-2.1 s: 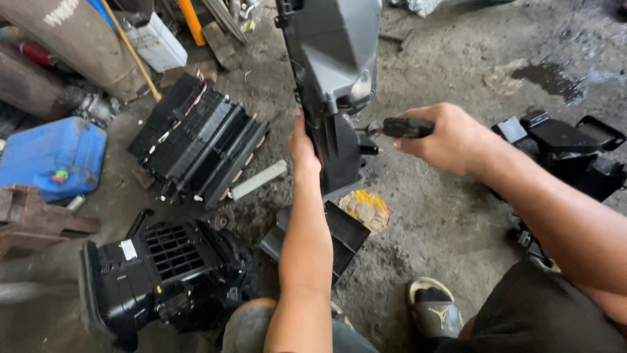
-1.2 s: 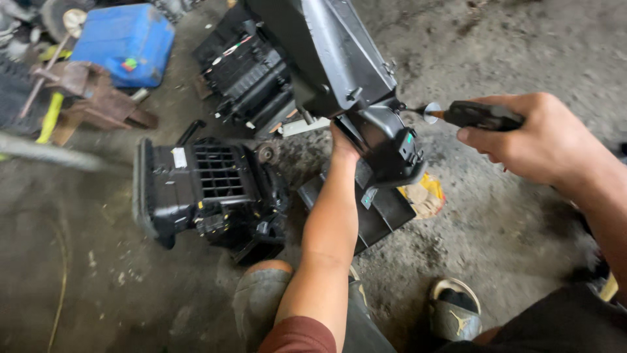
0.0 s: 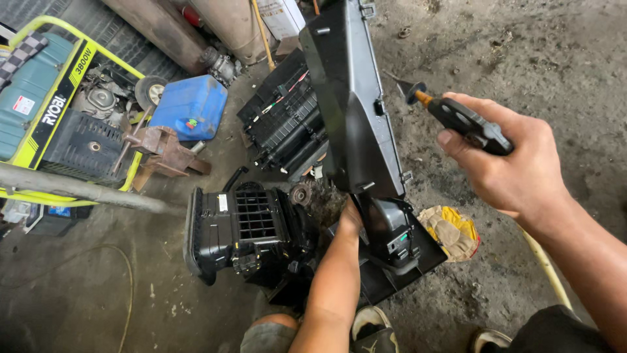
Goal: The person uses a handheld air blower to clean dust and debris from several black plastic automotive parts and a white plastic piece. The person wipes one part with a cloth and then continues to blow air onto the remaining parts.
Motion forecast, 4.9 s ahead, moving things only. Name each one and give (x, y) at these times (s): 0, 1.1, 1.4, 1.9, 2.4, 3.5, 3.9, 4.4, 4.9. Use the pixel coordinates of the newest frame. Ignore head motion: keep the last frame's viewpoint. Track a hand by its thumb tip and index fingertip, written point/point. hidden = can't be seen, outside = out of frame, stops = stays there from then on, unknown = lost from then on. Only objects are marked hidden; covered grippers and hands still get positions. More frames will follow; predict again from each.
black air blow gun with orange trigger: (460, 120) (435, 162) (472, 126) (517, 96) (465, 131) (494, 116) (470, 145) (484, 157) (478, 169)
long black plastic duct housing: (361, 132) (352, 114) (357, 113) (397, 116) (381, 108) (366, 95) (349, 89) (347, 74) (341, 77)
left hand: (357, 172)/(375, 176) (341, 165)/(362, 164) (345, 168)/(365, 165) (357, 166)/(371, 169) (351, 163)/(366, 164) (347, 160)/(365, 154) (343, 149)/(360, 144) (350, 133)/(370, 126) (348, 125)/(363, 122)
right hand: (443, 140)/(452, 104) (425, 187)/(425, 162) (457, 148)/(464, 110) (493, 118)/(513, 78) (449, 154)/(461, 117) (480, 141)/(484, 101) (451, 165)/(459, 133) (467, 180)/(466, 149) (478, 188)/(471, 166)

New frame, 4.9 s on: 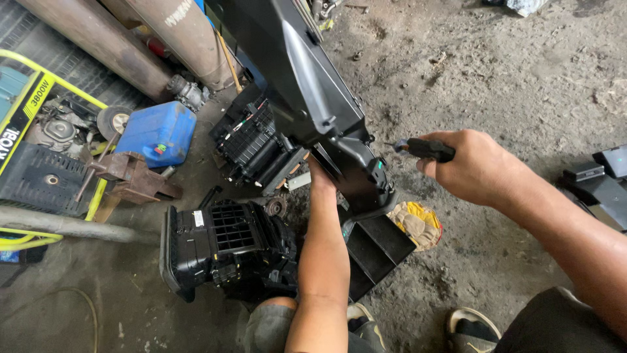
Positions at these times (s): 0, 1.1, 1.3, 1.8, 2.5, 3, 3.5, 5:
black air blow gun with orange trigger: (427, 149) (429, 157) (430, 161) (423, 156) (416, 141) (420, 146) (422, 143) (526, 91)
long black plastic duct housing: (306, 93) (301, 103) (296, 101) (305, 100) (339, 98) (343, 88) (355, 89) (382, 114)
left hand: (316, 135)/(329, 131) (308, 136)/(320, 131) (306, 137)/(318, 132) (310, 135)/(324, 128) (327, 127)/(344, 124) (322, 124)/(341, 120) (352, 131)/(349, 127) (322, 162)/(325, 158)
right hand: (429, 163)/(422, 149) (420, 171)/(424, 161) (430, 178)/(437, 179) (416, 169)/(416, 158) (412, 157)/(408, 133) (408, 156)/(410, 140) (411, 164)/(408, 141) (513, 111)/(516, 88)

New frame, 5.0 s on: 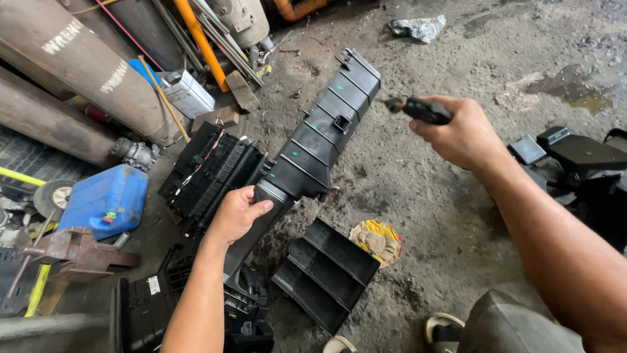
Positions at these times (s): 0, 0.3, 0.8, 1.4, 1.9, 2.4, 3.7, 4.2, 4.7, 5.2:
black air blow gun with orange trigger: (423, 110) (419, 121) (402, 150) (415, 143) (414, 150) (416, 154) (367, 137) (359, 153) (353, 150) (344, 161)
long black plastic duct housing: (309, 152) (308, 150) (310, 149) (300, 160) (329, 188) (348, 208) (297, 143) (301, 142) (299, 144) (285, 155)
left hand: (271, 204)/(273, 200) (270, 203)/(274, 197) (272, 202)/(277, 196) (282, 200)/(271, 200) (317, 226)/(311, 222) (266, 222)/(233, 208) (268, 97)/(262, 105) (276, 101)/(272, 105) (270, 103)/(266, 104) (251, 115)/(247, 116)
right hand: (417, 128)/(416, 107) (412, 137)/(410, 119) (394, 164)/(391, 146) (406, 158)/(404, 141) (412, 166)/(409, 159) (411, 170)/(415, 169) (358, 153)/(351, 130) (353, 170)/(347, 143) (350, 165)/(349, 142) (342, 179)/(337, 158)

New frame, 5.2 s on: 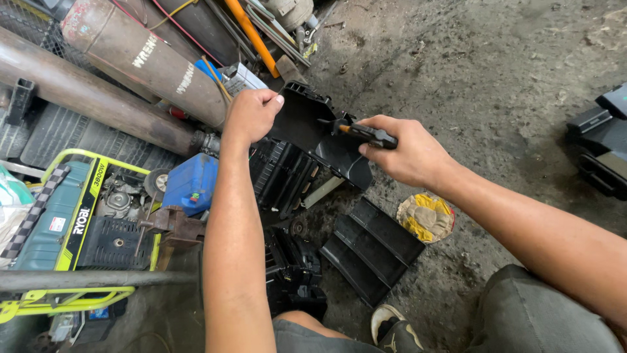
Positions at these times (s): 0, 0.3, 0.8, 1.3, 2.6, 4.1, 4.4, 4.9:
black air blow gun with orange trigger: (368, 134) (358, 152) (354, 161) (365, 150) (342, 135) (352, 141) (350, 141) (349, 150)
long black plastic duct housing: (315, 132) (305, 133) (304, 136) (314, 132) (302, 119) (306, 121) stops
left hand: (281, 98)/(278, 98) (272, 108)/(271, 108) (270, 108)/(268, 109) (274, 99)/(270, 102) (263, 97)/(258, 94) (263, 99)/(260, 98) stops
right hand: (365, 153)/(362, 131) (352, 169)/(344, 145) (356, 178)/(350, 159) (362, 164)/(361, 142) (342, 147)/(337, 139) (347, 146)/(349, 135) (346, 148)/(346, 138) (346, 156)/(348, 146)

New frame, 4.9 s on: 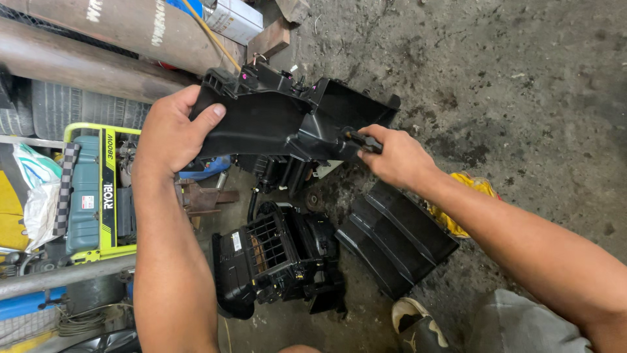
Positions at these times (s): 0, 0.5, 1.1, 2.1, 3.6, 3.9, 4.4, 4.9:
black air blow gun with orange trigger: (364, 141) (385, 122) (375, 138) (380, 157) (390, 137) (383, 134) (400, 121) (404, 135)
left hand: (222, 111)/(221, 106) (222, 109)/(222, 102) (220, 109)/(220, 103) (214, 109)/(214, 97) (216, 105)/(216, 97) (216, 103)/(216, 94) stops
right hand: (361, 154)/(362, 133) (378, 135)/(383, 112) (373, 150)/(374, 138) (381, 166)/(384, 150) (383, 144)/(383, 124) (377, 141)/(380, 116) (397, 130)/(405, 115) (407, 146)/(411, 139)

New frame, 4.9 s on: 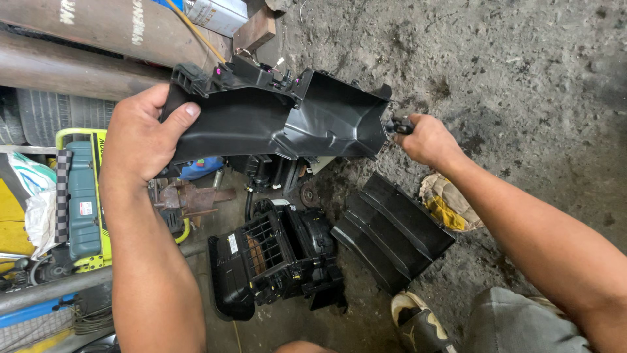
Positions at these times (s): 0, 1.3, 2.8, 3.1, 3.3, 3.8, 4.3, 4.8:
black air blow gun with orange trigger: (400, 126) (376, 131) (556, 87) stops
long black plastic duct housing: (280, 118) (280, 115) (303, 159) (301, 144) (301, 135) (277, 139) (294, 123) (299, 116)
yellow, beige and red cloth: (449, 204) (449, 204) hidden outside (453, 139) (389, 119) (415, 119) (391, 109)
left hand: (197, 109)/(197, 97) (197, 108)/(196, 101) (204, 141)/(185, 153) (192, 137)/(198, 131) (192, 130)/(197, 123) (159, 134)/(156, 134) (175, 104)/(181, 97) (193, 97)/(197, 93)
right hand: (400, 141)/(405, 132) (371, 149)/(366, 135) unknown

